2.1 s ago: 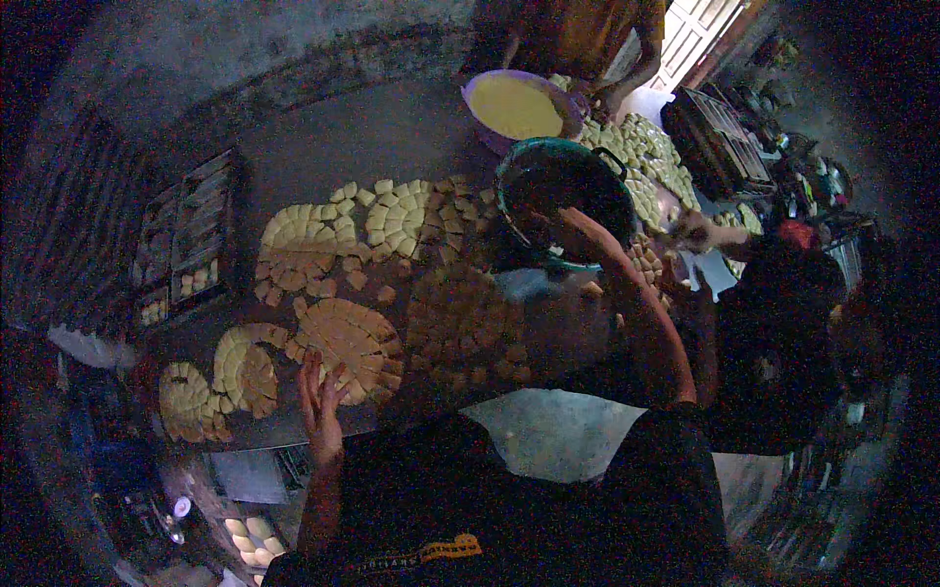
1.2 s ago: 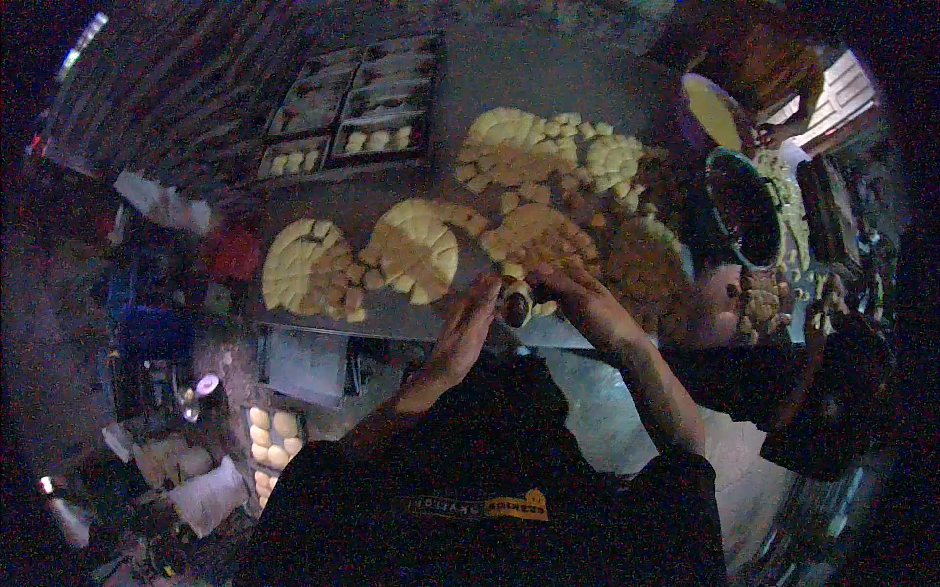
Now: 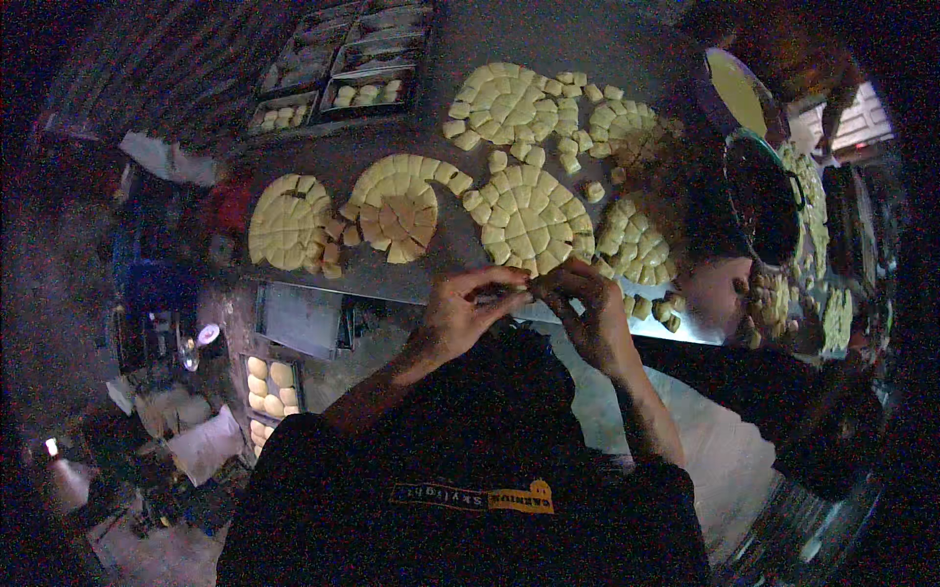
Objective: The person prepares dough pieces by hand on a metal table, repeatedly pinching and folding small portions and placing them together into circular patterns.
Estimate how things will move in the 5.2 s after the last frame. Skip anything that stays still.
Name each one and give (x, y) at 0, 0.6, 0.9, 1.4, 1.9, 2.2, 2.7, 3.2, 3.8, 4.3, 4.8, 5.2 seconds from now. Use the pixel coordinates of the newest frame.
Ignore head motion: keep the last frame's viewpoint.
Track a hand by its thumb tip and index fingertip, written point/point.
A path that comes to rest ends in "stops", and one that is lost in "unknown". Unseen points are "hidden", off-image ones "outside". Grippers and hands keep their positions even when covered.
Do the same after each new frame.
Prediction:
small pale dough piece: (529, 288) (525, 295) (514, 298) (464, 269) (453, 270) stops
small pale dough piece: (460, 183) (460, 183) (460, 183) (460, 183) (462, 180) (464, 178) (434, 230) hidden hidden hidden (714, 104) (508, 255)
left hand: (517, 295)/(520, 277) (531, 303)/(531, 275) (514, 312)/(516, 289) (429, 258)/(420, 223) (313, 264)/(333, 240) (353, 259)/(367, 236) (446, 257)/(444, 229) (601, 316)/(623, 269) (563, 249)/(496, 177) (443, 306)/(397, 270) (474, 271)/(462, 232) (478, 253)/(495, 236)
right hand: (543, 299)/(538, 287) (543, 315)/(537, 296) (526, 310)/(516, 293) (470, 289)/(457, 265) (463, 208)/(466, 189) (475, 193)/(476, 174) (450, 265)/(448, 233) (568, 313)/(572, 285) (723, 76)/(717, 70) (711, 92)/(707, 74) (716, 92)/(717, 89) (536, 237)/(520, 229)

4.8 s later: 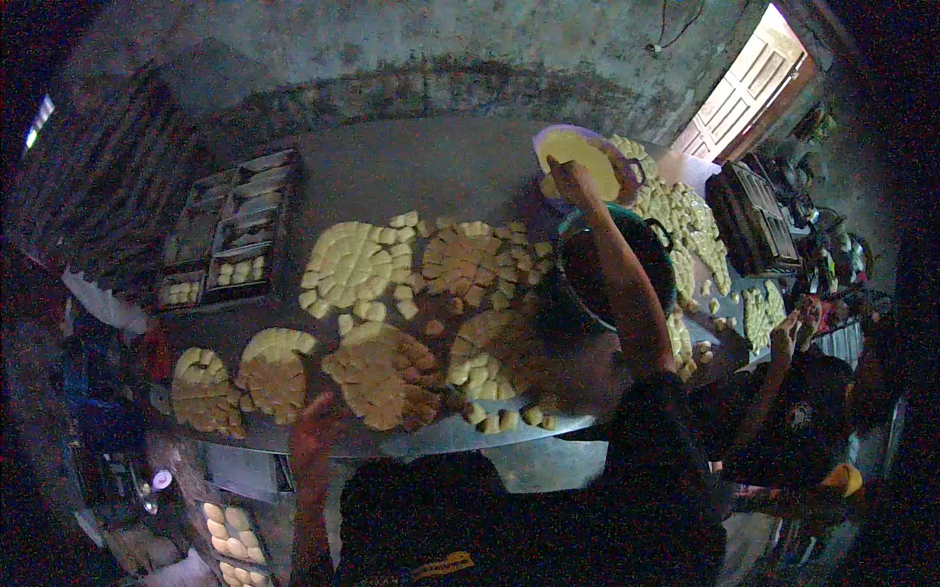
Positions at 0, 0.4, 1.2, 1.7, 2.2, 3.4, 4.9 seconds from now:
small pale dough piece: (551, 186) (340, 422) (330, 440) (356, 427) (367, 444) (315, 431) (317, 438)
small pale dough piece: (302, 346) (302, 346) (302, 346) (302, 346) (302, 346) (302, 346) (435, 370)
left hand: (338, 428)/(323, 396) (331, 417)/(345, 398) (335, 426)/(345, 412) (367, 423)/(363, 410) (377, 436)/(383, 418) (260, 452)/(269, 437) (423, 370)/(426, 355)
right hand: (552, 172)/(556, 167) (367, 398)/(359, 390) (359, 458)/(345, 441) (385, 425)/(369, 404) (396, 444)/(385, 431) (334, 431)/(323, 409) (436, 388)/(439, 361)

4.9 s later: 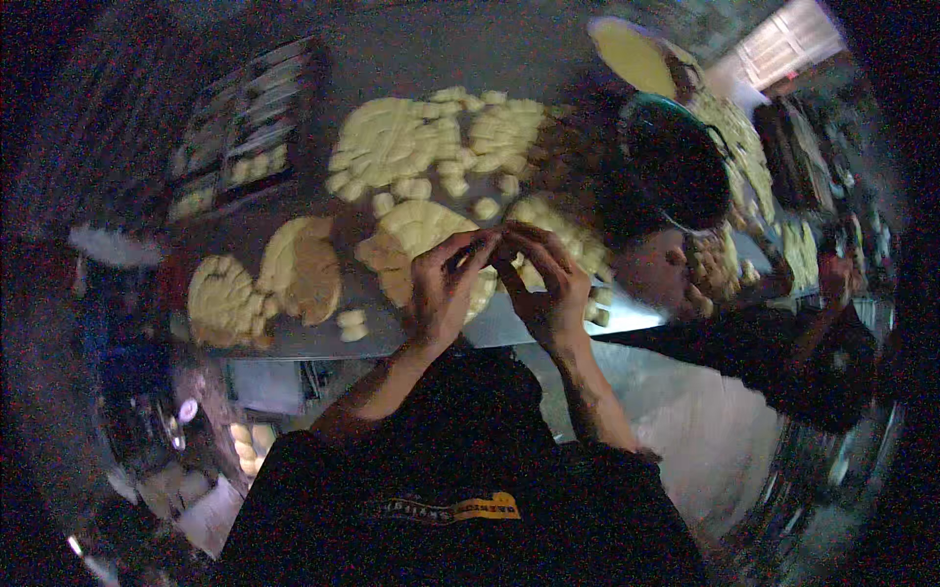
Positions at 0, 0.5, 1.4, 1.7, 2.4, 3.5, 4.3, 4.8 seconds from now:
small pale dough piece: (499, 242) (552, 329) hidden hidden (386, 280) (450, 304) (395, 333) (399, 327)
left hand: (483, 243)/(484, 228) (585, 365)/(615, 301) (461, 289)/(414, 238) (477, 292)/(465, 248) (382, 301)/(376, 278) (428, 293)/(445, 293) (386, 336)/(386, 310) (371, 335)/(369, 291)
right hand: (497, 265)/(504, 232) (560, 334)/(556, 314) (649, 187)/(638, 163) (666, 175)/(661, 157) (405, 286)/(383, 255) (467, 304)/(449, 289) (422, 356)/(391, 342) (388, 337)/(373, 316)

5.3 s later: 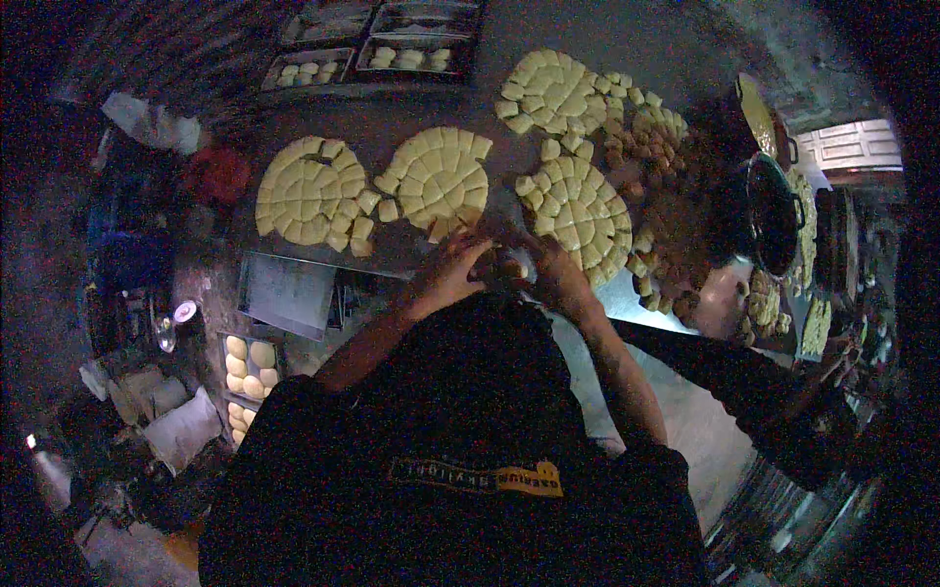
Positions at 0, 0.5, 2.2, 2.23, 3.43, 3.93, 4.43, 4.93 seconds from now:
small pale dough piece: (480, 148) (455, 142) hidden hidden (549, 231) (542, 228) (593, 249) (610, 246)
left hand: (482, 276)/(491, 240) (462, 171)/(447, 140) (623, 249)/(547, 170) (613, 255)/(535, 178) (515, 248)/(519, 219) (529, 228)/(532, 215) (587, 264)/(584, 240) (582, 237)/(588, 236)
right hand: (517, 261)/(514, 232) (464, 144)/(465, 115) (743, 103)/(743, 109) (738, 103)/(740, 110) (576, 211)/(562, 195) (564, 254)/(546, 213) (604, 256)/(600, 245) (612, 258)/(609, 240)

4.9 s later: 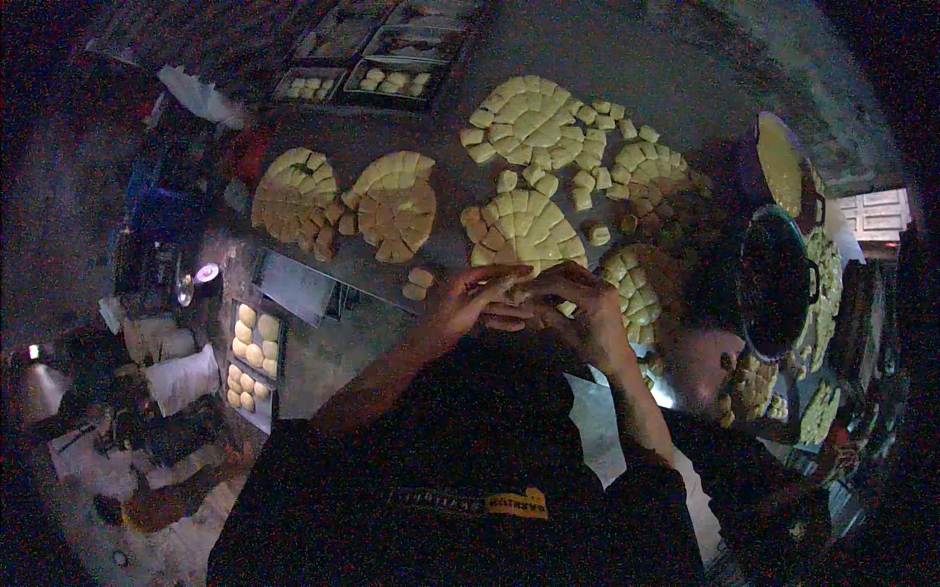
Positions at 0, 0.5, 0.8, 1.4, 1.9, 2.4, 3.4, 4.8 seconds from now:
small pale dough piece: (519, 295) (498, 313) (486, 310) (465, 304) (450, 300) (442, 304) stops
small pale dough piece: (425, 166) (425, 166) (425, 166) (425, 166) (425, 166) (436, 164) (665, 322) hidden
left hand: (508, 280)/(523, 280) (498, 336)/(499, 311) (445, 299)/(450, 279) (433, 303)/(449, 256) (436, 306)/(440, 276) (432, 201)/(423, 157) (648, 330)/(659, 305) (558, 309)/(554, 241)
right hand: (535, 308)/(530, 289) (504, 329)/(499, 312) (466, 337)/(452, 314) (445, 306)/(435, 268) (454, 293)/(449, 261) (459, 166)/(455, 149) (629, 325)/(650, 303) (752, 282)/(752, 270)

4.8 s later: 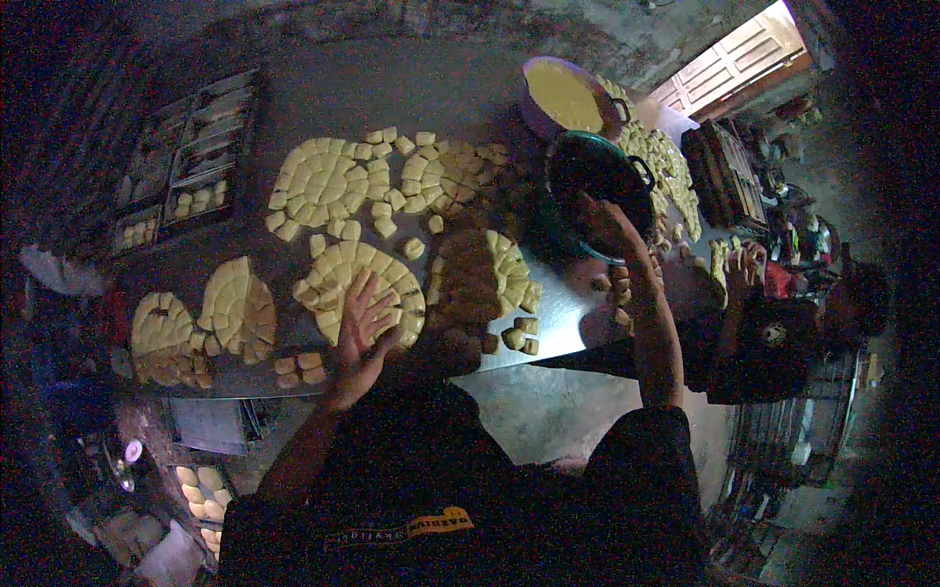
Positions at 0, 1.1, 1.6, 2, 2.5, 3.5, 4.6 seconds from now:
small pale dough piece: hidden (330, 327) (365, 328) (371, 328) (346, 367) (314, 360) hidden
small pale dough piece: hidden hidden (240, 267) (240, 267) (240, 267) (240, 267) (362, 372)
left hand: (398, 329)/(367, 275) (322, 324)/(321, 301) (372, 337)/(362, 313) (349, 321)/(360, 313) (357, 386)/(349, 358) (204, 388)/(192, 375) (372, 396)/(379, 348)
right hand: (581, 207)/(578, 197) (353, 338)/(340, 316) (396, 321)/(386, 305) (393, 324)/(372, 312) (353, 375)/(342, 362) (261, 373)/(242, 361) (359, 378)/(355, 359)

